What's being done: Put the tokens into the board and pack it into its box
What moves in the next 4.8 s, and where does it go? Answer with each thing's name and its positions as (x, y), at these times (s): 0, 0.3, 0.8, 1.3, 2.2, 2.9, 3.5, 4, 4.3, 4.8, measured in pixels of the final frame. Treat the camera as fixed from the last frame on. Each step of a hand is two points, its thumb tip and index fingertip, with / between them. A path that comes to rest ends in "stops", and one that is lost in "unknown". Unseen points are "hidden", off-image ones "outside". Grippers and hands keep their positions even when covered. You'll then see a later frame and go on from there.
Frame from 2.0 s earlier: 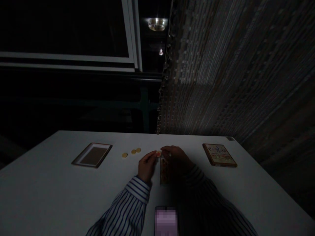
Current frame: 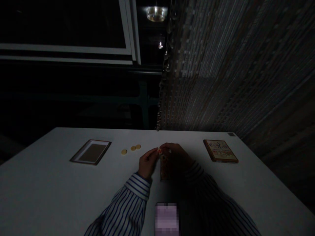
right hand: (163, 150)/(159, 149) (163, 150)/(160, 150) (163, 154)/(159, 148) (162, 154)/(161, 149) (167, 156)/(166, 154) (167, 157)/(169, 157) stops

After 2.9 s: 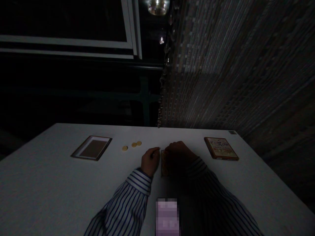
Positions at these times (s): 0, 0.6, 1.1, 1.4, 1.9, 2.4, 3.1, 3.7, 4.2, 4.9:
left hand: (158, 151)/(160, 148) (158, 152)/(160, 149) (158, 152)/(160, 149) (158, 152)/(160, 149) (158, 152)/(159, 149) (158, 152)/(160, 149) (158, 152)/(160, 149) (155, 152)/(156, 149) (131, 151)/(131, 148) (127, 151)/(126, 146)
right hand: (168, 154)/(170, 154) (168, 154)/(169, 153) (167, 155)/(169, 154) (168, 154)/(168, 153) (168, 155)/(169, 154) (168, 153)/(167, 150) (174, 146)/(173, 145) (175, 144)/(173, 143) (162, 143)/(161, 140) (138, 154)/(137, 149)

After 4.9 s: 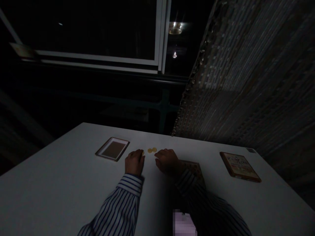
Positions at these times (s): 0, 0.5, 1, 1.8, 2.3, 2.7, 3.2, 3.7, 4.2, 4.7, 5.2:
round wooden token: (143, 153) (144, 153) (142, 149) (148, 154) (150, 156) (152, 158) (153, 158) (154, 159) (156, 160) (167, 163) (175, 166)
left hand: (144, 156)/(143, 151) (145, 155)/(145, 153) (142, 151)/(142, 149) (146, 153)/(147, 153) (149, 155)/(149, 155) (150, 156)/(151, 157) (152, 156)/(152, 157) (153, 158)/(152, 157) (156, 159)/(155, 158) (166, 163)/(165, 161) (174, 165)/(173, 164)
right hand: (156, 160)/(155, 156) (157, 161)/(155, 158) (158, 160)/(156, 158) (156, 159)/(154, 156) (155, 157)/(153, 155) (155, 157)/(153, 154) (156, 156)/(153, 155) (156, 158)/(153, 158) (166, 158)/(162, 155) (180, 158)/(176, 155) (187, 162)/(182, 158)

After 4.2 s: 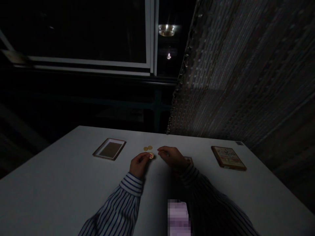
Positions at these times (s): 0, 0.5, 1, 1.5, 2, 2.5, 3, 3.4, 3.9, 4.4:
round wooden token: (151, 156) (160, 158) (168, 160) (173, 155) stops
left hand: (150, 155)/(150, 154) (160, 157)/(159, 157) (168, 159)/(167, 159) (172, 154)/(171, 154) stops
right hand: (160, 153)/(156, 151) (172, 153)/(169, 150) (179, 156)/(175, 153) (181, 156)/(177, 153) (179, 155)/(175, 153) (177, 157)/(173, 155) stops

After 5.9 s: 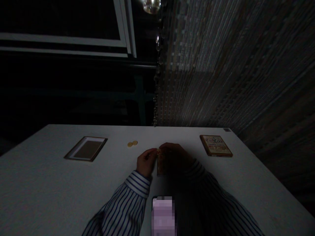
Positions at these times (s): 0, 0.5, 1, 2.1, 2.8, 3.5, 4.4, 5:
right hand: (163, 150)/(159, 151) (162, 150)/(159, 151) (162, 152)/(159, 149) (167, 152)/(165, 147) (170, 153)/(170, 152) stops

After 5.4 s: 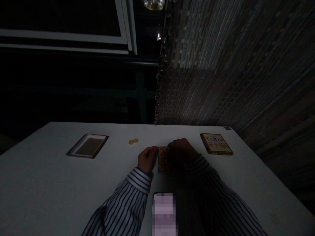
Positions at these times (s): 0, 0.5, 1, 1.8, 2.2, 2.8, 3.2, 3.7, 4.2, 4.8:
round wooden token: (136, 140) (136, 140) (136, 140) (136, 140) (136, 140) (135, 138) (136, 137) (137, 139) (140, 144) (142, 147)
left hand: (156, 149)/(157, 148) (156, 150)/(156, 148) (138, 148)/(139, 147) (136, 143)/(134, 137) (137, 142)/(135, 138) (137, 140)/(136, 136) (139, 140)/(138, 136) (137, 141)/(139, 138) (138, 144)/(143, 144) (141, 146)/(149, 148)
right hand: (170, 150)/(171, 149) (173, 145)/(175, 147) (167, 144)/(167, 145) (146, 146)/(145, 144) (146, 146)/(145, 145) (147, 146)/(146, 143) (149, 144)/(147, 141) (152, 140)/(149, 137) (148, 143)/(145, 140) (144, 148)/(143, 147)

